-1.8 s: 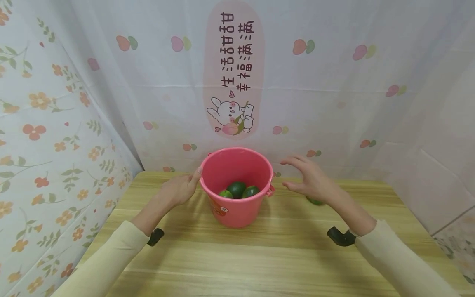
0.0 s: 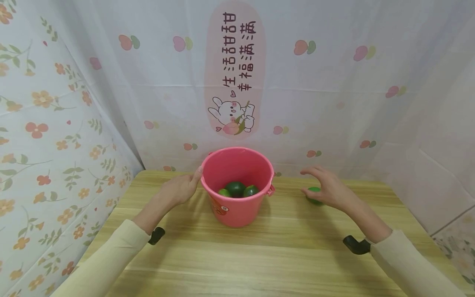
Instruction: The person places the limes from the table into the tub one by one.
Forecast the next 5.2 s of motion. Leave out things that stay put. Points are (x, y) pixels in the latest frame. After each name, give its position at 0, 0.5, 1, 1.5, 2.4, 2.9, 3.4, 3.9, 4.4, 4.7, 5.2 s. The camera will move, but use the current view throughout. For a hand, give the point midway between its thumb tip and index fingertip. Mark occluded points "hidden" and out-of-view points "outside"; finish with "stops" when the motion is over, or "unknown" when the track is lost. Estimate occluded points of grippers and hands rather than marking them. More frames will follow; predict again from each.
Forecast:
right hand: (304, 183) (307, 185) (309, 188) (311, 191) (315, 193) (315, 192) (312, 194) (312, 195) (313, 195) (314, 194) (316, 192)

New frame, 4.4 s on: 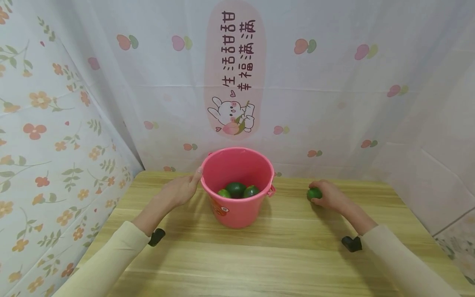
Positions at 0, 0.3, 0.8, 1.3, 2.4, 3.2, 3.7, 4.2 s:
green lime: (315, 195) (317, 194) (319, 191) (322, 189) (321, 185) (318, 184) (315, 181) (311, 178)
right hand: (313, 195) (315, 194) (317, 192) (319, 189) (317, 185) (314, 183) (311, 181) (307, 178)

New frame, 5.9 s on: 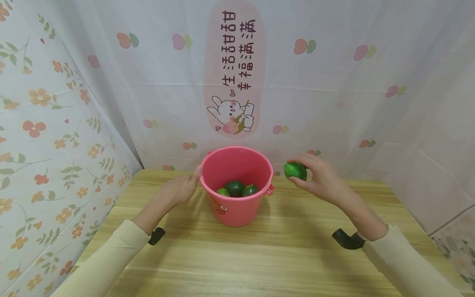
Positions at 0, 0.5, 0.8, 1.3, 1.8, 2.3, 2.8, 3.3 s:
green lime: (295, 172) (291, 170) (290, 170) (285, 169) (280, 167) (275, 164) (267, 164) (258, 166)
right hand: (292, 172) (287, 172) (286, 172) (281, 170) (276, 168) (271, 167) (263, 166) (254, 168)

